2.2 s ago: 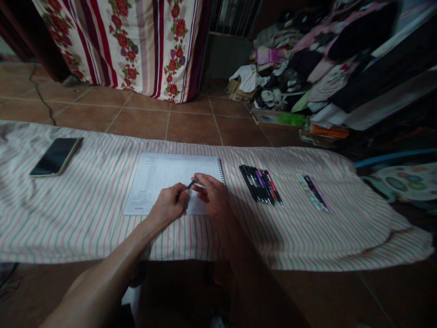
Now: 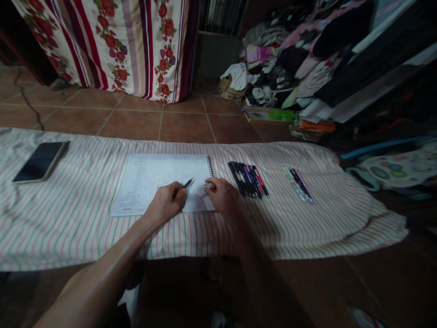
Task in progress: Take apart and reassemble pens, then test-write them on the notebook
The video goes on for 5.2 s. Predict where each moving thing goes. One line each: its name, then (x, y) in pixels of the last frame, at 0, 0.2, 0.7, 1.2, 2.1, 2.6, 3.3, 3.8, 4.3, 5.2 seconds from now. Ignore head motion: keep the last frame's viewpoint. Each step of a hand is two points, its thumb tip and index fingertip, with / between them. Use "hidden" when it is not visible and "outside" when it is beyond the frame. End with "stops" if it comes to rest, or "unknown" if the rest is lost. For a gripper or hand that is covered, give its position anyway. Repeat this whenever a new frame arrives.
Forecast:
black pen (barrel): (184, 187) (184, 186) (184, 185) (182, 185) (181, 185) (180, 184) (182, 183) (178, 184) (173, 194) (173, 198)
left hand: (185, 190)/(184, 199) (185, 190)/(183, 199) (183, 190)/(182, 199) (182, 189)/(181, 198) (181, 188)/(181, 196) (180, 188)/(180, 196) (182, 187)/(182, 195) (181, 187)/(180, 194) (181, 183)/(181, 187) (177, 185)/(180, 186)
right hand: (207, 189)/(206, 182) (206, 187)/(204, 182) (203, 185)/(201, 180) (202, 184)/(201, 184) (192, 179)/(189, 179) (189, 178)/(187, 179) (191, 177)/(190, 176) (196, 180)/(193, 178) (188, 184)/(192, 181) (184, 187)/(180, 187)

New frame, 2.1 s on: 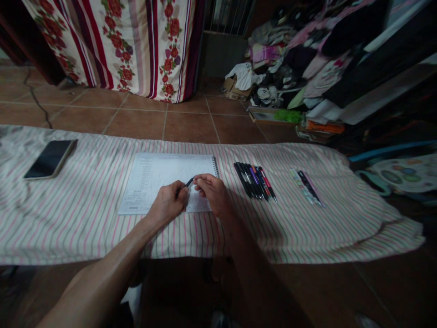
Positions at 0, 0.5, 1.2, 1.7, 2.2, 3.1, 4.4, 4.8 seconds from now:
black pen (barrel): (187, 185) (186, 184) (188, 183) (184, 184) (179, 194) (179, 198) (185, 187) (187, 187)
left hand: (187, 188)/(187, 196) (186, 188)/(186, 197) (188, 187)/(188, 195) (187, 187)/(185, 194) (187, 183)/(187, 187) (183, 185)/(186, 186) (179, 177)/(180, 174) (179, 176)/(180, 172)
right hand: (198, 180)/(195, 179) (195, 179)/(192, 179) (197, 178)/(196, 176) (202, 181)/(199, 178) (194, 184)/(197, 181) (190, 187)/(185, 187) (194, 187)/(194, 180) (192, 191)/(190, 177)

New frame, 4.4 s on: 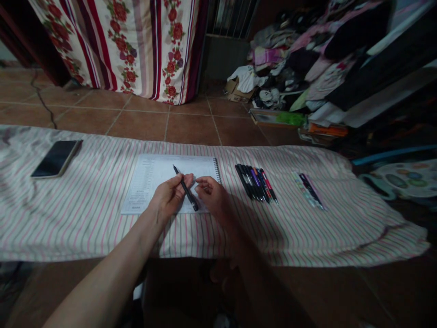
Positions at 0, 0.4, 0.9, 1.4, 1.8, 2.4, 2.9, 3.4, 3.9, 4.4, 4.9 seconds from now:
black pen (barrel): (186, 189) (188, 188) (183, 188) (175, 193) (175, 198) (178, 202) (172, 199) (174, 201) (175, 200) (176, 202) (177, 203)
left hand: (181, 178)/(182, 175) (181, 177)/(182, 173) (180, 177)/(177, 174) (181, 179)/(181, 179) (186, 184)/(186, 186) (192, 189)/(191, 192) (181, 185)/(182, 186) (183, 186)/(185, 187) (184, 186)/(187, 186) (185, 187)/(189, 189) (189, 188)/(191, 192)
right hand: (196, 188)/(195, 182) (193, 192)/(191, 179) (183, 199)/(185, 196) (183, 196)/(181, 199) (193, 182)/(189, 182) (191, 178)/(188, 180) (185, 186)/(185, 185) (182, 189)/(187, 186) (189, 190)/(188, 183) (197, 180)/(194, 181) (209, 184)/(206, 182)

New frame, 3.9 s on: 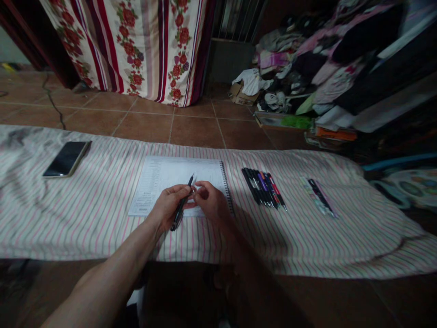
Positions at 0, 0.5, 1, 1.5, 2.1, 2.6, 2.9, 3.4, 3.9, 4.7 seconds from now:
right hand: (196, 194)/(194, 186) (204, 183)/(200, 184) (215, 187)/(213, 186) (212, 188)/(208, 183) (211, 190)/(210, 182) (213, 188)/(210, 182) (216, 184)/(212, 180) (218, 184)/(213, 181) (209, 181)/(205, 179) (220, 182)/(216, 178)

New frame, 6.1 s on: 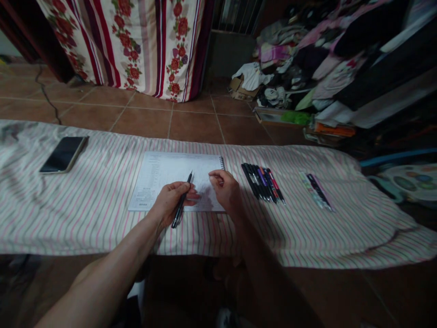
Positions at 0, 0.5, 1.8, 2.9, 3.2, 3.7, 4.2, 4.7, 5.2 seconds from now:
thin pen ink refill: hidden hidden hidden hidden hidden hidden hidden (202, 185) (213, 179)
left hand: (191, 185)/(195, 188) (195, 187)/(197, 189) (198, 192)/(199, 195) (197, 191)/(197, 195) (195, 188)/(196, 192) (195, 192)/(197, 195) (196, 194)/(196, 198) (196, 198)/(194, 205) (187, 202)/(182, 212)
right hand: (213, 177)/(208, 175) (208, 179)/(207, 178) (219, 182)/(211, 178) (221, 180)/(216, 176) (213, 179)/(207, 176) (200, 178)/(196, 182) (203, 178)/(199, 181) (211, 175)/(208, 177) (229, 169)/(227, 170)

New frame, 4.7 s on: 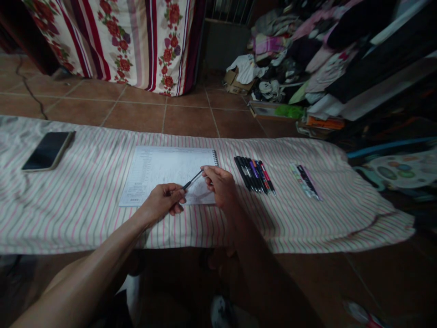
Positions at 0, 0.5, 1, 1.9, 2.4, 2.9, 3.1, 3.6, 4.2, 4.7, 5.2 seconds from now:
black pen (barrel): (179, 193) (168, 194) (165, 193) (166, 200) (164, 198) (165, 193) (164, 190) (163, 185) (159, 164) (152, 170) (155, 168)
thin pen ink refill: (195, 178) (205, 172) (194, 179) (191, 176) (192, 174) (194, 174) (188, 179) hidden hidden hidden hidden
left hand: (188, 191)/(186, 198) (179, 195)/(174, 205) (174, 191)/(174, 197) (179, 189)/(181, 194) (177, 186)/(179, 192) (178, 184)/(178, 185) (175, 183)/(176, 185) (173, 185)/(172, 178) (166, 168)/(165, 171) (164, 166)/(166, 169) (168, 167)/(170, 168)
right hand: (203, 167)/(201, 170) (221, 161)/(220, 162) (205, 164)/(204, 167) (198, 169)/(197, 167) (204, 162)/(204, 166) (199, 168)/(199, 165) (190, 171)/(189, 171) (183, 175)/(182, 177) (184, 168)/(184, 166) (178, 170)/(178, 171) (180, 169)/(181, 169)

